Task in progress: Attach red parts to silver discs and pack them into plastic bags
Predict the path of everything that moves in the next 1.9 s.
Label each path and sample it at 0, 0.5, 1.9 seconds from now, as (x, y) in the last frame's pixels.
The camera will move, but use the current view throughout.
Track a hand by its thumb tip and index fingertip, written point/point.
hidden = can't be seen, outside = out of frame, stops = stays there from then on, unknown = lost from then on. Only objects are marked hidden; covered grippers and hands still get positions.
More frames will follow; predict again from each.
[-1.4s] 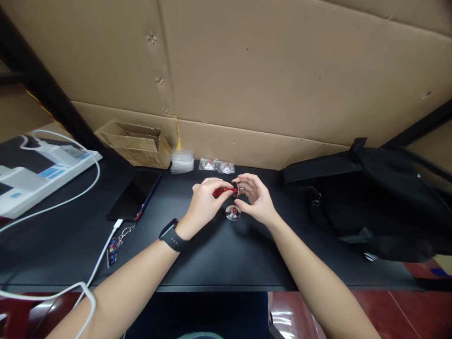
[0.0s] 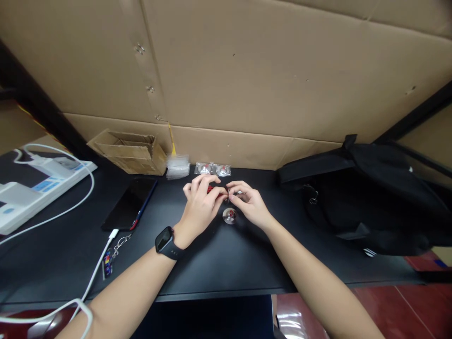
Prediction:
silver disc with red part: (230, 216) (230, 216) (225, 204)
small red part: hidden (229, 198) (215, 192)
left hand: (222, 195)/(224, 195) (227, 204)/(228, 194) (215, 189)/(218, 191)

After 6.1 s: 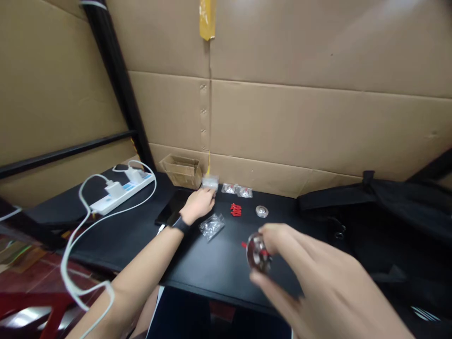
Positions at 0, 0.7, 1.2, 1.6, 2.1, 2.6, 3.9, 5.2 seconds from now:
silver disc with red part: hidden (249, 214) (239, 231) (229, 231) (228, 228) (226, 224) (226, 226) (225, 234)
clear plastic bag: (211, 226) (222, 225) (220, 225) (220, 226) (221, 225) (225, 227) (224, 226) (223, 233)
left hand: (213, 199)/(214, 199) (225, 248)/(233, 238) (225, 251)/(233, 241) (226, 253)/(234, 244) (225, 252)/(233, 246) (223, 250)/(227, 251) (216, 234)/(222, 227) (214, 234)/(214, 221)

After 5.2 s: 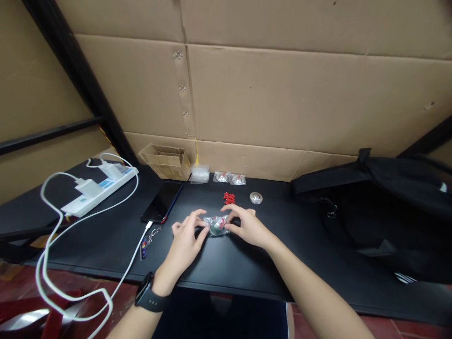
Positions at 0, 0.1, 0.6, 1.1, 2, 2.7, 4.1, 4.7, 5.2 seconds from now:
silver disc with red part: (217, 226) (216, 224) (217, 228) (254, 183) hidden (252, 181) stops
clear plastic bag: (215, 225) (215, 224) (215, 228) (253, 183) (249, 180) (252, 181) stops
silver disc: hidden hidden hidden hidden hidden (256, 198) (244, 195) (235, 198) (233, 197)
left hand: (206, 227)/(205, 213) (206, 226)/(204, 213) (205, 228)/(204, 214) (204, 230)/(205, 215) (204, 230)/(209, 221) (230, 204)/(232, 204) (231, 197)/(232, 196) stops
right hand: (225, 226)/(221, 213) (224, 225)/(222, 212) (223, 226)/(221, 220) (259, 183)/(261, 178) (250, 182)/(256, 177) (256, 203)/(254, 192) (243, 204)/(245, 188) (236, 208)/(236, 191) (234, 209)/(235, 192)

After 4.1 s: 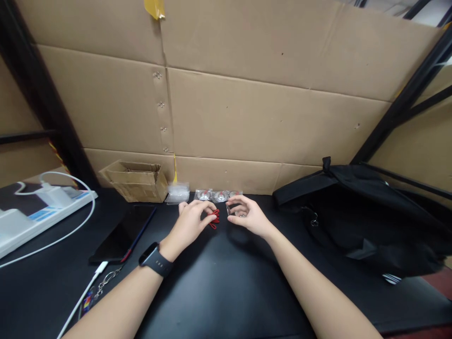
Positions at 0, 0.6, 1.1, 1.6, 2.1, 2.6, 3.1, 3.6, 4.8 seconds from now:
silver disc: (230, 210) (219, 214) (217, 214) (218, 215) (222, 214) (220, 225) (231, 240) stops
small red part: (215, 212) (214, 214) (214, 216) (213, 216) (216, 215) (223, 221) (234, 238) stops
silver disc: hidden hidden hidden hidden hidden hidden hidden (242, 213) (220, 212)
left hand: (216, 214)/(216, 213) (214, 214)/(217, 216) (213, 214)/(217, 216) (215, 214)/(218, 217) (217, 213)/(219, 215) (224, 227)/(224, 222) (209, 228)/(213, 224) (213, 227)/(212, 229) (219, 214)/(221, 215)
right hand: (229, 220)/(229, 202) (222, 225)/(220, 205) (219, 226)/(219, 207) (219, 225)/(224, 210) (221, 214)/(219, 215) (226, 220)/(226, 222) (234, 238)/(233, 238) (240, 219)/(236, 209) (220, 222)/(222, 209)

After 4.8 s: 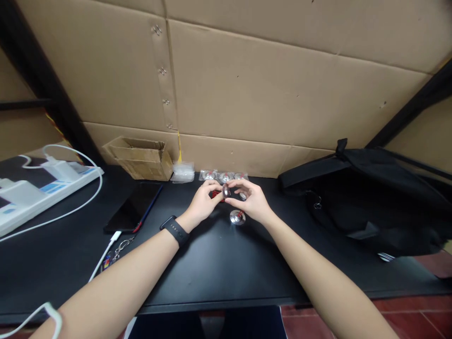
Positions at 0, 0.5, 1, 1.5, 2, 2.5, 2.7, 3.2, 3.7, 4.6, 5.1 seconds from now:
silver disc: (237, 218) (237, 218) (237, 218) (237, 218) (237, 218) (230, 193) (228, 194) (230, 192) (239, 186) (249, 186) (255, 223)
small red part: (240, 215) (240, 215) (240, 215) (240, 215) (240, 211) (234, 193) (232, 193) (235, 193) (245, 187) (256, 187) (255, 220)
silver disc: (226, 191) (226, 192) (228, 191) (221, 199) (226, 196) (228, 193) (226, 193) (228, 192) (238, 186) (248, 186) hidden
small red part: (221, 192) (221, 192) (224, 192) (226, 197) (223, 195) (224, 193) (223, 194) (223, 193) (232, 187) (244, 189) hidden
left hand: (225, 193)/(226, 194) (226, 192)/(227, 193) (224, 189)/(226, 190) (227, 199)/(228, 199) (224, 194)/(227, 196) (226, 193)/(226, 194) (225, 192)/(226, 192) (222, 195)/(221, 191) (202, 191)/(196, 188) (242, 231)/(239, 234) (247, 255)/(251, 240)
right hand: (227, 201)/(229, 189) (225, 201)/(229, 191) (229, 192)/(229, 196) (231, 196)/(231, 198) (238, 218)/(240, 216) (231, 193)/(234, 194) (230, 194)/(232, 190) (228, 202)/(227, 183) (237, 193)/(237, 177) (248, 194)/(243, 180) (261, 232)/(251, 220)

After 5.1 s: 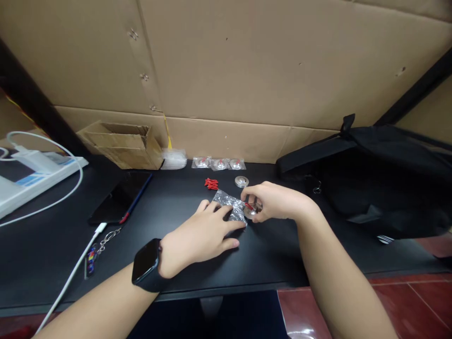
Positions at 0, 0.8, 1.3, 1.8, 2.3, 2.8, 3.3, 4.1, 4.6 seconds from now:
silver disc: (250, 209) (239, 207) (236, 211) (232, 206) (228, 201) (224, 194) (222, 196) (219, 199) (221, 194)
clear plastic bag: (230, 207) (229, 205) (233, 207) (224, 212) (228, 204) (223, 193) (220, 195) (219, 198) (222, 194)
left hand: (240, 242)/(246, 226) (235, 236)/(246, 227) (233, 234)/(246, 226) (220, 228)/(225, 228) (220, 210)/(219, 204) (215, 194)/(215, 195) (213, 198)/(216, 190) (216, 204)/(214, 197) (216, 194)/(213, 197)
right hand: (256, 219)/(245, 206) (246, 215)/(234, 205) (242, 211)/(229, 194) (227, 206)/(220, 185) (235, 206)/(233, 200) (229, 199)/(230, 199) (231, 198)/(232, 199) (228, 206)/(224, 198) (229, 191)/(230, 198)

